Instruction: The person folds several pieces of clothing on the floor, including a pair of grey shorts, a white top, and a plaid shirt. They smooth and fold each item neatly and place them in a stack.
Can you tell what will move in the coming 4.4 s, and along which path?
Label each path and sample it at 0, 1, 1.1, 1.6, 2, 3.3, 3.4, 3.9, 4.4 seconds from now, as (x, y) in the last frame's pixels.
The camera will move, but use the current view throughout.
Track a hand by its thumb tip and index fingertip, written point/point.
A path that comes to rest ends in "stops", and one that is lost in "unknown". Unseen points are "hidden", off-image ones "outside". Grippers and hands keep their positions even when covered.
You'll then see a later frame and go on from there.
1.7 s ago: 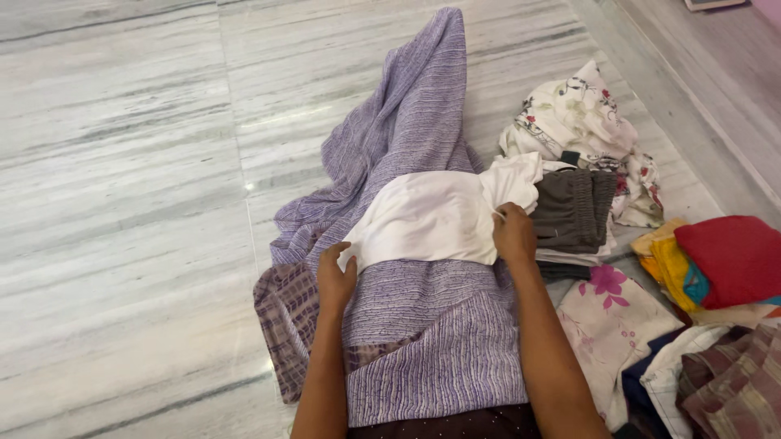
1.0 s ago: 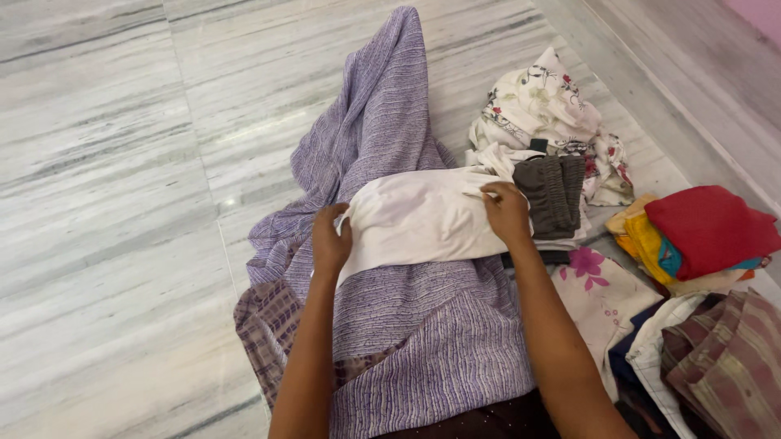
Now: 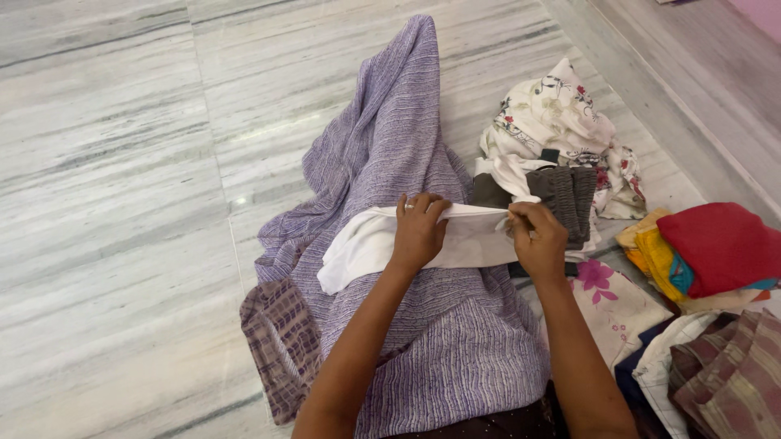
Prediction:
white sleeveless top: (447, 235) (447, 235) (446, 236) (442, 219) (435, 228) (437, 230) (438, 231) (470, 248) (587, 308)
left hand: (444, 221)/(449, 200) (443, 221)/(442, 213) (438, 220)/(437, 216) (416, 223)/(416, 206) (407, 233)/(405, 215) (412, 228)/(415, 205) (416, 229)/(415, 205) (415, 247)/(422, 224) (424, 340)/(440, 324)
right hand: (513, 213)/(512, 206) (510, 220)/(509, 212) (511, 220)/(511, 211) (481, 233)/(483, 217) (473, 183)/(474, 174) (511, 225)/(518, 217) (502, 249)/(507, 225) (593, 243)/(578, 218) (733, 285)/(732, 277)

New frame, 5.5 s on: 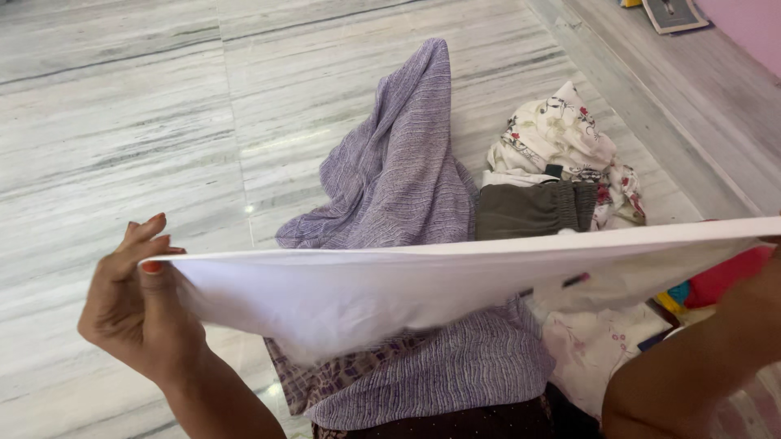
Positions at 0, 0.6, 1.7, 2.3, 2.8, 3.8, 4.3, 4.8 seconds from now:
white sleeveless top: (451, 280) (428, 202) (433, 240) (457, 241) (477, 243) (489, 239) (480, 246) (482, 247)
left hand: (158, 242)/(164, 237) (279, 130)/(278, 128) (294, 263)/(296, 248) (328, 265)/(326, 247) (365, 272)/(360, 238) (378, 282)/(379, 242) (382, 288)/(353, 229) (368, 285)/(354, 230)
right hand: (778, 222)/(777, 210) (550, 124)/(550, 124) (483, 296)/(491, 278) (594, 225)/(596, 216) (627, 210)/(625, 201) (629, 213)/(627, 206) (623, 226)/(622, 219) (617, 229)/(618, 219)

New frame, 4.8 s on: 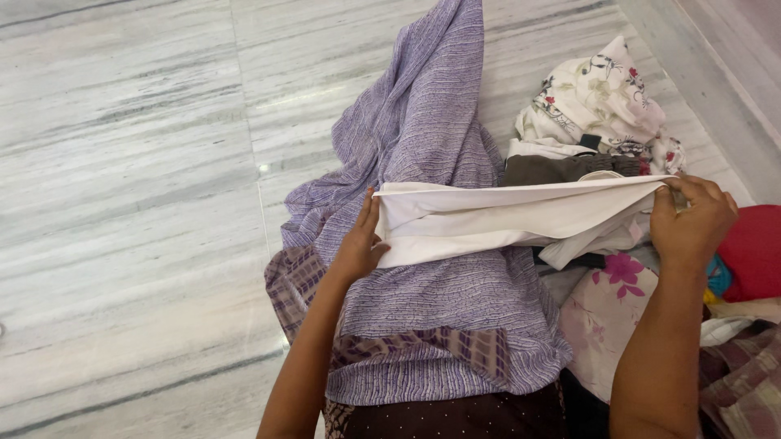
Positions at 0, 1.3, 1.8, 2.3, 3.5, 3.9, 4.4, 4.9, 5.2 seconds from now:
white sleeveless top: (510, 217) (466, 260) (476, 248) (482, 252) (496, 252) (512, 257) (508, 255) (508, 249) (523, 249)
left hand: (387, 251)/(374, 193) (311, 241)/(321, 229) (331, 216)/(334, 207) (523, 218)/(524, 197) (495, 225)/(492, 202) (465, 238)/(453, 222) (436, 248)/(432, 235) (420, 258)/(413, 240) (403, 246)/(400, 233)
right hand: (666, 202)/(669, 192) (634, 208)/(629, 200) (585, 198)/(589, 191) (596, 202)/(595, 195) (622, 222)/(624, 217) (638, 223)/(639, 217) (650, 207)/(649, 204) (678, 200)/(681, 194) (709, 199)/(712, 199)

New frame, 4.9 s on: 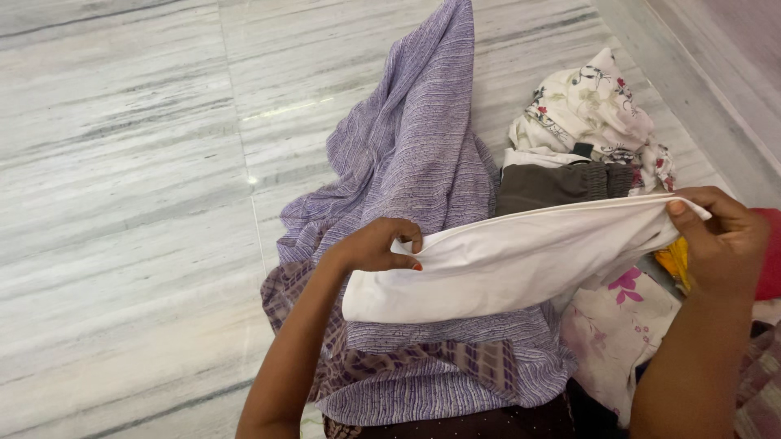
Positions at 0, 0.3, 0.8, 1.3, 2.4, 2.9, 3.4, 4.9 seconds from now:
white sleeveless top: (506, 260) (520, 259) (526, 258) (504, 235) (431, 178) (437, 245) (437, 245) (441, 239)
left hand: (418, 270)/(411, 252) (400, 258)/(397, 244) (390, 234)/(388, 227) (348, 193)/(350, 187) (267, 220)/(273, 208) (297, 306)/(298, 297) (390, 240)/(387, 219) (427, 249)/(417, 220)
right hand: (670, 209)/(672, 203) (699, 207)/(702, 207) (703, 216)/(704, 215) (694, 221)/(695, 209) (603, 222)/(598, 210) (548, 292)/(543, 283) (486, 258)/(484, 233) (429, 265)/(428, 234)

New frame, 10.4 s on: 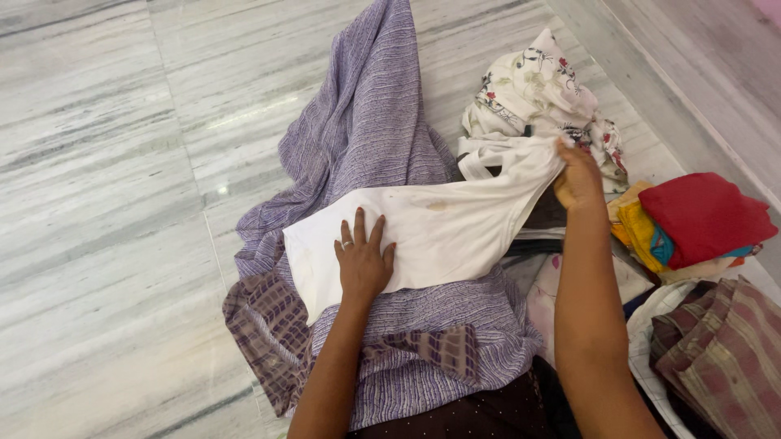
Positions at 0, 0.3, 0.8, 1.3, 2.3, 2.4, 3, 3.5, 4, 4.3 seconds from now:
white sleeveless top: (417, 234) (422, 232) (420, 233) (397, 241) (401, 241) (408, 239) (391, 250) (391, 241) stops
left hand: (392, 245)/(380, 217) (394, 245)/(381, 217) (394, 246)/(374, 212) (327, 212)/(356, 202) (392, 221)/(388, 190) (406, 211)/(406, 174) (367, 197)/(376, 198) (380, 221)/(375, 208) (372, 229)/(382, 228) (347, 219)/(350, 211)
right hand: (564, 144)/(553, 142) (587, 163)/(566, 156) (560, 161)/(557, 152) (445, 204)/(438, 194) (467, 170)/(465, 158) (496, 150)/(491, 137) (396, 225)/(397, 204) (440, 245)/(442, 229) (488, 268)/(485, 252) (495, 218)/(491, 207)

